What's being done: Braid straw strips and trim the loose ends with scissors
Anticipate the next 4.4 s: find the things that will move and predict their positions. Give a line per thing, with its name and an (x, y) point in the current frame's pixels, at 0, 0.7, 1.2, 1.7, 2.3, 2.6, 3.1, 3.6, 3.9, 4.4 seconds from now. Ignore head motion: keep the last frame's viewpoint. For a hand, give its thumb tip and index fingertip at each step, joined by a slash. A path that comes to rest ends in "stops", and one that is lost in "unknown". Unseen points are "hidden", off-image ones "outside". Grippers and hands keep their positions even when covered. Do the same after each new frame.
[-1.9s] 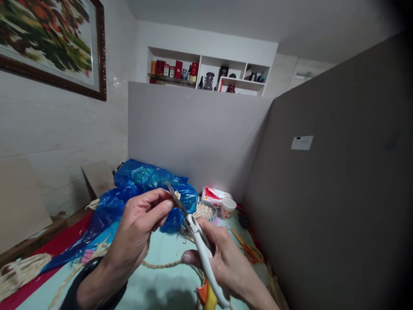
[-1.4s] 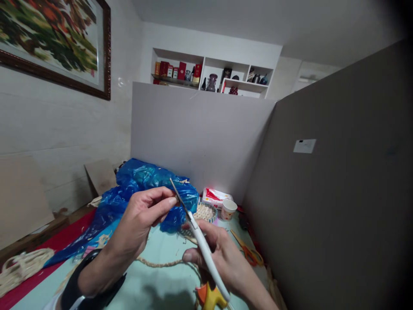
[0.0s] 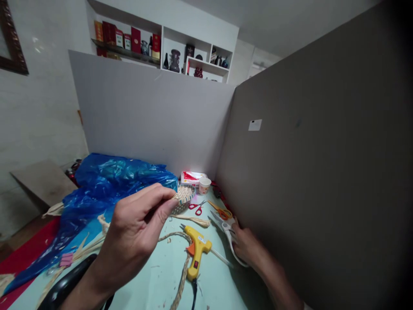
white-handled scissors: (220, 206) (213, 218) (186, 208) (178, 206) (179, 207) (178, 206) (178, 206) (215, 203) (217, 226) (219, 225)
thin braided straw strand: (177, 196) (176, 192) (163, 183) (162, 180) (164, 181) (163, 182) (158, 187) (166, 181) (173, 192) (161, 213)
left hand: (180, 199)/(180, 213) (178, 187)/(176, 192) (161, 185)/(160, 180) (163, 184)/(158, 178) (168, 184)/(163, 177) (168, 183)/(162, 179) (166, 181)/(161, 180) (170, 178)/(169, 176) (175, 191)/(174, 191) (163, 214)/(165, 214)

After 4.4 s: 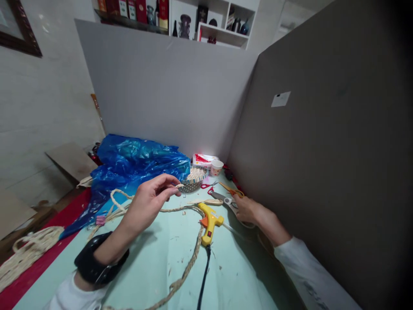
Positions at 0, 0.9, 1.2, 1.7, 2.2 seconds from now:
thin braided straw strand: (179, 186) (168, 200) (169, 199) (186, 221) (189, 217)
left hand: (181, 186)/(182, 186) (170, 200)/(167, 197) (170, 200)/(169, 200) (184, 215)/(180, 220) (184, 219)/(184, 226)
right hand: (231, 212)/(232, 205) (230, 205)/(231, 198) (230, 202)/(231, 197) (190, 222)/(186, 221) (198, 209)/(198, 207)

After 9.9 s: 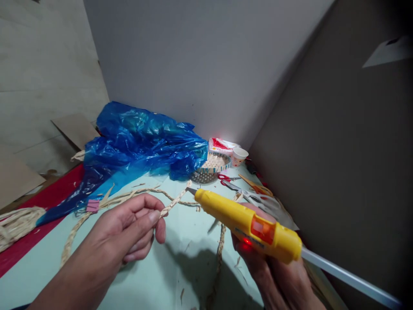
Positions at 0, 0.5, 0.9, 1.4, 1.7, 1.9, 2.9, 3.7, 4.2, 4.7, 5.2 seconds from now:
thin braided straw strand: (172, 205) (171, 205) (171, 204) (163, 188) (163, 189) (171, 196) (177, 225) (174, 244) (187, 232) (189, 233) (190, 230)
yellow hot glue gun: hidden hidden hidden (244, 217) (243, 233) (242, 240) (252, 239) stops
left hand: (168, 211)/(164, 217) (168, 209)/(163, 214) (169, 207)/(162, 213) (160, 201)/(154, 203) (163, 202)/(156, 204) (169, 209)/(162, 209) (182, 224)/(174, 232) (185, 224)/(183, 235) (194, 237)/(186, 236) (194, 237)/(185, 237) (190, 230)/(186, 230)

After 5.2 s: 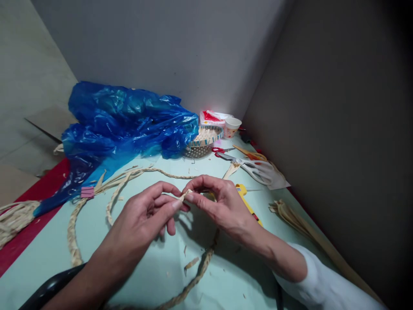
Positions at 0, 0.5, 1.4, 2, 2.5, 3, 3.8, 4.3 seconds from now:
thin braided straw strand: (183, 197) (182, 198) (183, 194) (179, 196) (181, 188) (183, 187) (173, 183) (174, 180)
left hand: (182, 197)/(180, 199) (181, 198)/(181, 205) (178, 195)/(182, 202) (179, 190)/(179, 212) (169, 189)/(172, 193) (173, 193)/(177, 186) (168, 189)/(169, 190) (172, 185)/(171, 184)
right hand: (185, 195)/(187, 200) (187, 192)/(189, 197) (184, 194)/(183, 193) (195, 186)/(189, 187) (189, 195)/(188, 176) (191, 185)/(193, 181) (218, 158)/(219, 163) (221, 158)/(214, 163)

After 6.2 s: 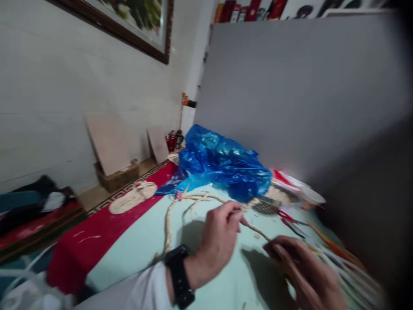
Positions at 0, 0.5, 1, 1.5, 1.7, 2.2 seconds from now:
yellow hot glue gun: (303, 280) (303, 280) (303, 280) (303, 280) (303, 280) (308, 289)
left hand: (240, 214)/(246, 219) (243, 209)/(243, 212) (244, 210)/(243, 215) (248, 216)/(242, 217) (245, 217)/(238, 215) (244, 214)/(239, 216)

